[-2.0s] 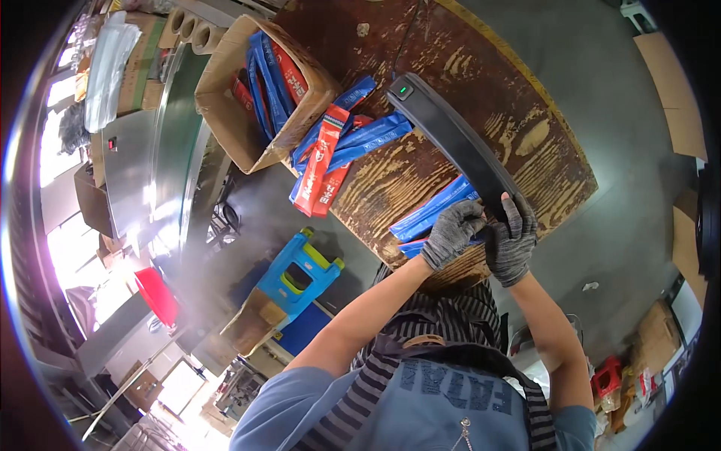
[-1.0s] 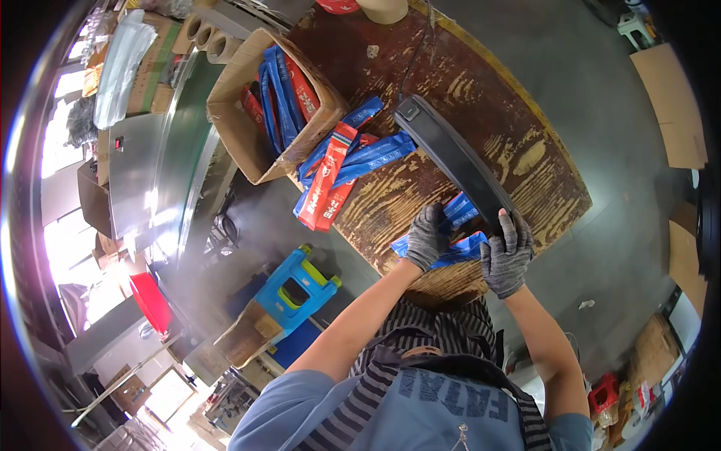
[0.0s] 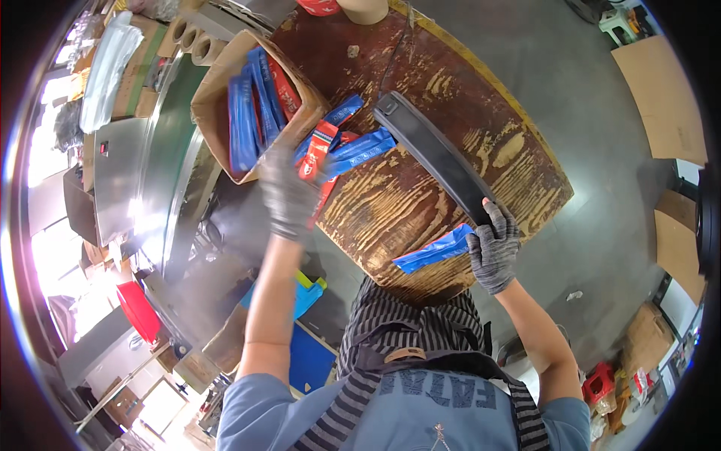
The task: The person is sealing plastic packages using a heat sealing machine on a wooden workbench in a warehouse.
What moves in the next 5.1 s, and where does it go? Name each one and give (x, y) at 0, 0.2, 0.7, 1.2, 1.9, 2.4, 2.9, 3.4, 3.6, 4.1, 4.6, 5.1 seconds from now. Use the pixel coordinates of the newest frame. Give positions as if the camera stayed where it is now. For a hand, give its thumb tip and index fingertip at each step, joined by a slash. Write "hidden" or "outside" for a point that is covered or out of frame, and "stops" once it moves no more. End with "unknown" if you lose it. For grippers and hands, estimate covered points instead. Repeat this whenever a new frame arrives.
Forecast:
black heat sealer: (439, 156) (439, 154) (450, 182) (447, 191) (444, 167) (446, 165) (450, 169) (448, 167) (446, 167) (446, 165) (444, 159) (440, 154)
blue and red plastic package: (434, 249) (453, 236) (451, 223) (437, 224) (448, 210) (448, 210) (448, 210) (448, 210) (448, 210) (448, 210) (426, 214) (373, 208)
blue and red plastic package: (355, 152) (355, 152) (355, 152) (355, 152) (355, 152) (376, 197) (445, 240) (444, 252) (448, 243) (443, 241) (431, 245) (427, 249)
left hand: (333, 155)/(304, 124) (445, 253)/(443, 222) (433, 232)/(431, 208) (403, 231)/(400, 218) (372, 167)/(360, 141) (376, 201)/(368, 178) (443, 252)/(437, 227) (444, 233)/(444, 229) (445, 229)/(443, 226) (427, 212)/(424, 206) (421, 234)/(414, 211) (370, 226)/(361, 205)
right hand: (474, 232)/(484, 232) (472, 234)/(482, 229) (451, 266)/(465, 242) (454, 256)/(459, 239) (451, 248)/(467, 222) (454, 248)/(469, 222) (461, 240)/(471, 229) (459, 241)/(467, 224) (458, 242)/(465, 220) (460, 240)/(468, 226) (463, 236)/(473, 232) (470, 233)/(482, 234)

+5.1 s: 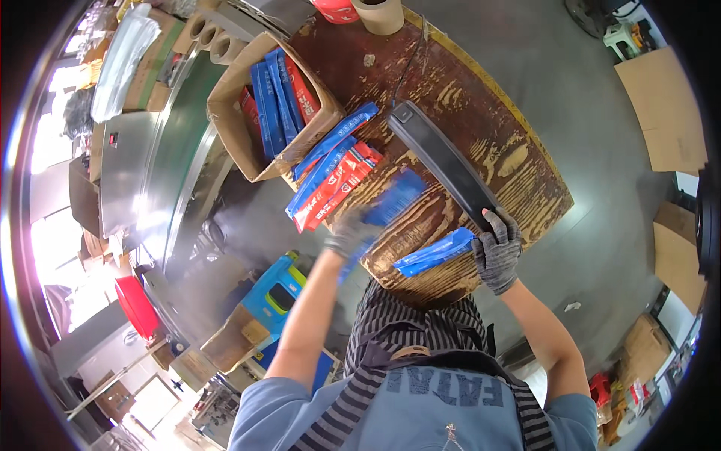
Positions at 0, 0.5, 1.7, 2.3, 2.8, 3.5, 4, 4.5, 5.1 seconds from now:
black heat sealer: (447, 163) (443, 167) (450, 198) (444, 176) (455, 172) (455, 177) (454, 177) (454, 176) (458, 171)
blue and red plastic package: (381, 214) (249, 104) stops
blue and red plastic package: (435, 253) (434, 254) (436, 232) (441, 218) (441, 218) (441, 218) (441, 218) (441, 218) (375, 213)
blue and red plastic package: (328, 188) (328, 188) (328, 188) (328, 188) (383, 207) (449, 249) (455, 250) stops
left hand: (378, 231)/(370, 211) (412, 237)/(410, 208) (423, 239)/(422, 217) (399, 200)/(383, 180) (378, 216)/(374, 194) (440, 242)/(440, 241) (448, 237)/(449, 233) (429, 227)/(422, 205) (375, 228)/(365, 199)
right hand: (474, 238)/(486, 239) (473, 239)/(484, 239) (459, 265)/(463, 247) (453, 257)/(467, 234) (459, 255)/(474, 231) (463, 248)/(472, 241) (461, 249)/(468, 230) (459, 248)/(469, 239) (466, 249)/(478, 245)

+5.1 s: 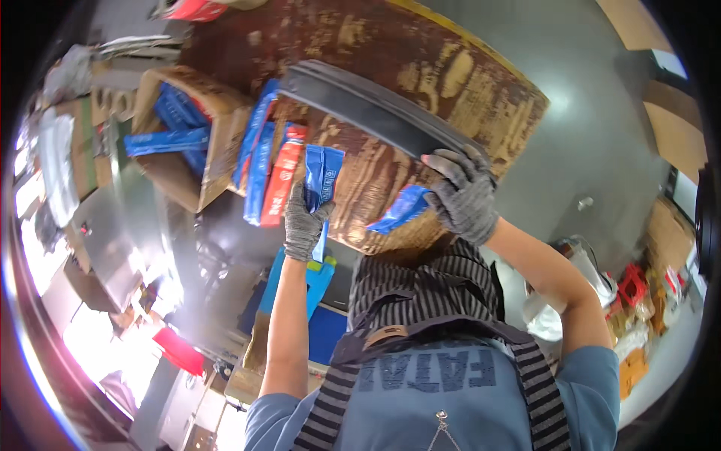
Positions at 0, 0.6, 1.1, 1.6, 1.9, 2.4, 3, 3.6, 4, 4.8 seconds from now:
black heat sealer: (385, 115) (383, 115) (390, 138) (385, 154) (377, 152) (378, 124) (385, 120) stops
blue and red plastic package: (321, 192) (175, 116) stops
blue and red plastic package: (402, 210) (394, 214) (386, 196) (385, 187) (392, 176) (392, 164) stops
blue and red plastic package: (283, 175) (283, 175) (283, 175) (283, 175) (283, 175) (283, 171) (388, 202) (402, 220) (401, 207) (417, 200)
left hand: (329, 204)/(309, 178) (378, 209)/(361, 169) (387, 188)/(381, 165) (363, 200)/(366, 184) (382, 193)/(370, 168) (293, 159)/(275, 147) (400, 212)/(394, 187) (405, 205)/(406, 193) (397, 202)/(394, 192) (386, 182)/(385, 178)
right hand: (427, 200)/(439, 192) (429, 194)/(437, 184) (420, 229)/(427, 209) (421, 226)/(413, 211) (421, 220)/(413, 205) (419, 217)/(422, 190) (420, 209)/(424, 183) (429, 203)/(425, 192) (429, 202)/(421, 191) (419, 205)/(426, 170)

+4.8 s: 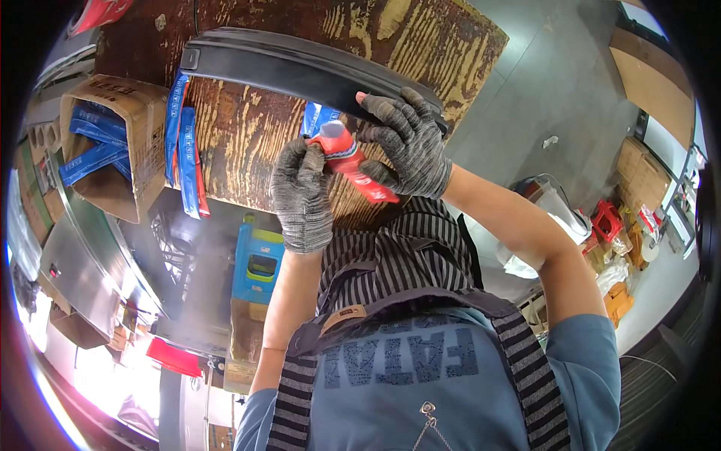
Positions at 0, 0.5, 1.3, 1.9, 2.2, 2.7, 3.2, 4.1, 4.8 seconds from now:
black heat sealer: (311, 74) (313, 76) (312, 75) (312, 73) (310, 74) (300, 72) (308, 76) (323, 84) (320, 106)
blue and red plastic package: (318, 120) (318, 120) (318, 120) (318, 120) (306, 141) (95, 212) (96, 143) stops
blue and red plastic package: (354, 165) (367, 163) (364, 164) (356, 169) (337, 178) (320, 190) (352, 201) (318, 164) (337, 136)
left hand: (318, 146)/(317, 141) (322, 142)/(316, 136) (361, 157)/(352, 140) (324, 136)/(293, 114) (317, 161)/(295, 140) (108, 204)/(83, 217) (353, 211)/(379, 184) (318, 178)/(311, 158) (313, 164)/(307, 149)
right hand: (362, 166)/(364, 124) (371, 156)/(366, 131) (373, 159)/(369, 134) (375, 151)/(374, 140) (372, 156)/(382, 150) (374, 150)/(385, 142) (380, 185)/(377, 163) (356, 197)/(358, 144) (359, 184)/(351, 160)

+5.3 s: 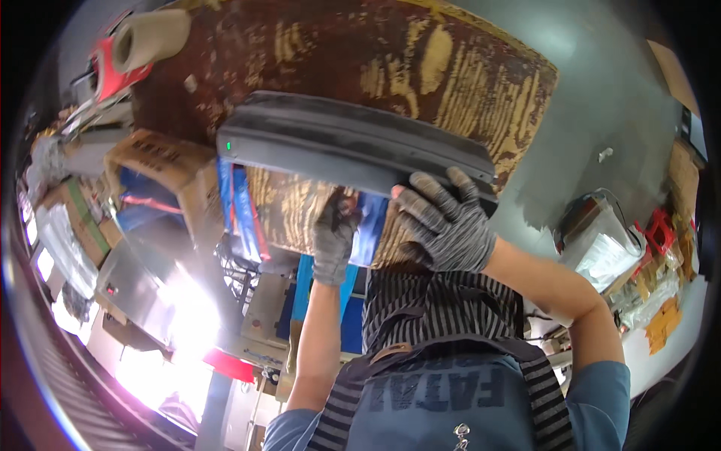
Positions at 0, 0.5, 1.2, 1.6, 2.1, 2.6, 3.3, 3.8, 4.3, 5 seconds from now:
black heat sealer: (355, 158) (355, 148) (361, 153) (361, 154) (359, 154) (359, 148) (356, 143) (355, 147) (351, 155) (368, 179)
blue and red plastic package: (370, 228) (370, 228) (370, 228) (370, 228) (370, 228) (374, 193) (380, 180) (274, 233) (150, 207) (150, 207)
blue and red plastic package: (246, 216) (252, 205) (398, 230) (399, 256) (396, 257) (388, 263) (385, 269) (381, 282) (373, 288) (373, 241)
left hand: (348, 212)/(333, 190) (273, 207)/(248, 194) (412, 227)/(387, 202) (398, 220)/(398, 212) (388, 214)/(386, 207) (384, 197)/(360, 171) (383, 196)/(370, 174) (283, 227)/(264, 213) (362, 242)/(333, 196) (375, 208)/(359, 179)
right hand: (409, 244)/(406, 214) (409, 238)/(415, 204) (421, 223)/(426, 216) (418, 226)/(414, 215) (422, 224)/(416, 219) (424, 220)/(427, 220) (423, 218)/(427, 218) (424, 228)/(428, 227) (426, 230)/(435, 229) (412, 294)/(408, 267)

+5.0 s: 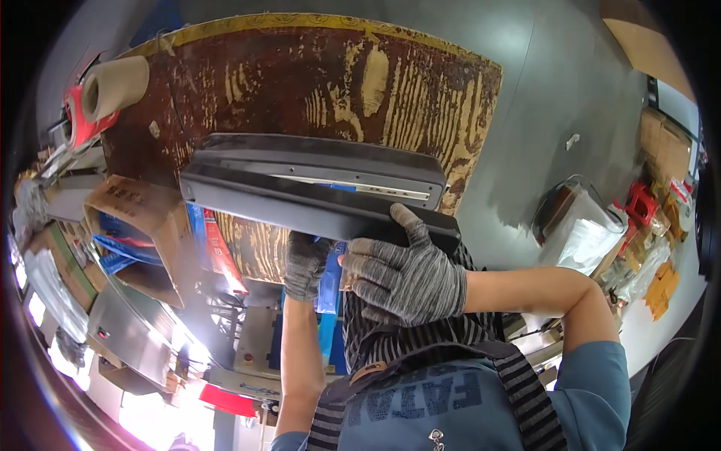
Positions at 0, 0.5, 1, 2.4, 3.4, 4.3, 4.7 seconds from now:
black heat sealer: (318, 206) (316, 211) (307, 181) (305, 184) (305, 181) (312, 157) (296, 181)
blue and red plastic package: (331, 265) (330, 257) (321, 244) (321, 244) (321, 244) (316, 246) (304, 283)
blue and red plastic package: (222, 254) (222, 254) (223, 247) (359, 273) (353, 259) (359, 271) (351, 291)
left hand: (336, 232)/(316, 206) (322, 236)/(305, 213) (242, 223)/(218, 223) (353, 254)/(347, 244) (291, 154)/(297, 144) (333, 209)/(331, 188) (354, 223)/(321, 202)
right hand: (375, 311)/(366, 286) (368, 297)/(362, 275) (370, 280)/(369, 245) (372, 247)/(371, 243) (358, 235)/(361, 231) (378, 235)/(363, 229) (376, 237)/(377, 233)

